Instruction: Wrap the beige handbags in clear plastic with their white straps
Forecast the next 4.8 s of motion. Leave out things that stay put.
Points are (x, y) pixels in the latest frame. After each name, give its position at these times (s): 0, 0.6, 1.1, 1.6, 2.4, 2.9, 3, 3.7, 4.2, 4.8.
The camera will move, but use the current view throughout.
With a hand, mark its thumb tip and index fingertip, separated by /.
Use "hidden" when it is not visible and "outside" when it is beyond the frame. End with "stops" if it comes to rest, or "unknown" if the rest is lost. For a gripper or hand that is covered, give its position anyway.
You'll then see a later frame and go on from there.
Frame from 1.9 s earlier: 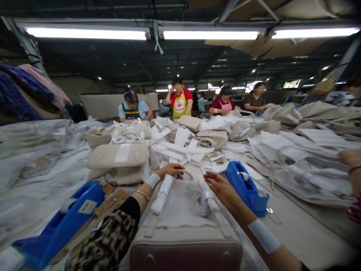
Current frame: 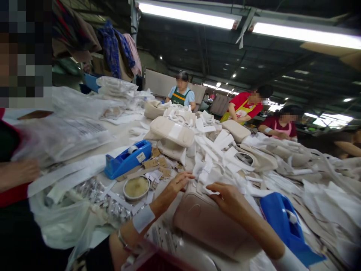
beige handbag with white-wrapped handles: (217, 215) (210, 216) (205, 211) (201, 207) (213, 211) (222, 213) (224, 214) (221, 213) (213, 211) (212, 215)
left hand: (189, 180)/(195, 179) (197, 206)/(193, 187) (194, 209)/(189, 188) (183, 198)/(185, 195) (199, 203)/(192, 189) (197, 200)/(187, 187) (198, 201)/(189, 183) (197, 193)/(189, 185) (194, 188)/(187, 185) (191, 194)/(191, 189)
right hand: (213, 194)/(204, 191) (208, 191)/(202, 197) (201, 211)/(199, 196) (200, 211)/(199, 198) (293, 234)/(276, 227) (274, 233)/(262, 214) (266, 232)/(259, 209) (250, 215)/(251, 208) (235, 202)/(239, 206) (226, 204)/(220, 201)

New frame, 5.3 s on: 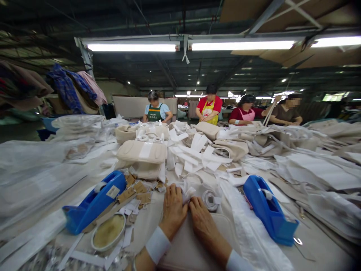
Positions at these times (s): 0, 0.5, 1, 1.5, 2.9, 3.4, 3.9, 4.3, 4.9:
beige handbag with white-wrapped handles: (197, 230) (193, 230) (195, 228) (198, 225) hidden (199, 206) (206, 204) stops
brown hang tag with string: hidden hidden hidden hidden (151, 190) (173, 158) (207, 162) (212, 168) (214, 174)
left hand: (184, 202)/(184, 194) (183, 199)/(180, 190) (177, 188)/(174, 180) (189, 180)/(193, 172) unknown
right hand: (195, 211)/(187, 206) (197, 212)/(188, 199) (198, 212)/(189, 192) (195, 212)/(185, 196) (154, 196)/(153, 198) (181, 150)/(183, 146) (209, 158)/(210, 151) (216, 158)/(216, 151) (215, 157)/(214, 161)

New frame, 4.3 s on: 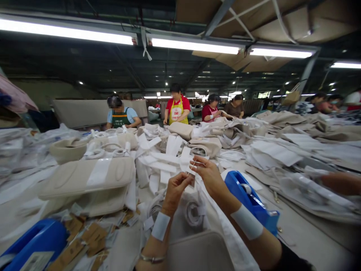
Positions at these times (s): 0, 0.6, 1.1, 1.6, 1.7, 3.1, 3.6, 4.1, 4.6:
brown hang tag with string: (192, 180) (194, 190) (195, 190) (206, 205) (208, 203) (196, 208) (196, 194) hidden hidden
left hand: (192, 178)/(192, 182) (183, 175)/(185, 177) (187, 178)/(190, 179) (181, 177)/(182, 176) (180, 177)/(181, 175) (174, 176)/(176, 164) (171, 171)/(169, 169) (176, 186)/(177, 189) (176, 190)/(176, 191)
right hand: (194, 167)/(193, 158) (193, 167)/(193, 171) (186, 202)/(181, 175) (199, 200)/(186, 191) (197, 199)/(186, 190) (189, 193)/(187, 189) (189, 180)/(192, 184) (189, 161)/(189, 164) (176, 190)/(181, 192)

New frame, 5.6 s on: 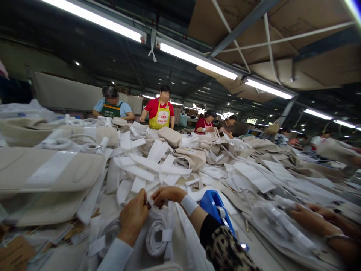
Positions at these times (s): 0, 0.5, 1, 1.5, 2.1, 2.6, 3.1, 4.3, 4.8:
brown hang tag with string: hidden hidden (154, 193) (147, 201) (151, 199) (145, 199) (149, 196) hidden hidden
left hand: (142, 203)/(145, 201) (142, 202)/(146, 199) (145, 197)/(142, 193) (144, 193)/(140, 191) (141, 191)/(138, 190) (137, 191)/(134, 187) (147, 191)/(145, 193) (146, 197)/(154, 194) (146, 195)/(154, 192)
right hand: (154, 207)/(154, 204) (154, 206)/(152, 203) (157, 193)/(153, 192) (160, 199)/(154, 191) (152, 193)/(155, 196) (145, 200)/(153, 199) (149, 202)/(150, 194) (193, 201)/(191, 203) (183, 214)/(188, 210)

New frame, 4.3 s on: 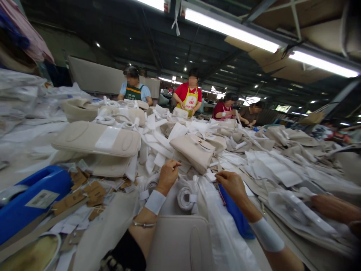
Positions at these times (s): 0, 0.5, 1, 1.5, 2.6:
long white foam strip: hidden (211, 211) (227, 219) (241, 204) (263, 214)
left hand: (175, 168)/(182, 166) (176, 166)/(183, 165) (189, 175)/(196, 169) (190, 184)/(194, 178) (182, 169)/(177, 177)
right hand: (215, 176)/(213, 178) (205, 186)/(208, 184) (214, 181)/(213, 186) (238, 200)/(240, 204) (262, 201)/(258, 190)

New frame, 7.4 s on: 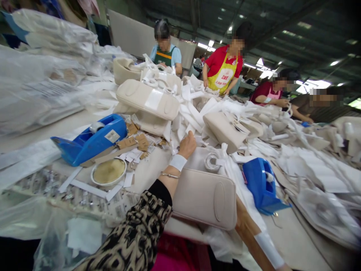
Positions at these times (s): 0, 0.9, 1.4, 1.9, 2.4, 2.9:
small white foam sleeve: hidden hidden (200, 147) (207, 134) (223, 137) (207, 160)
left hand: (193, 140)/(193, 137) (196, 140)/(197, 140) (195, 145)/(197, 147) (197, 131)/(197, 135) (196, 150)/(204, 148) (198, 150)/(201, 151)

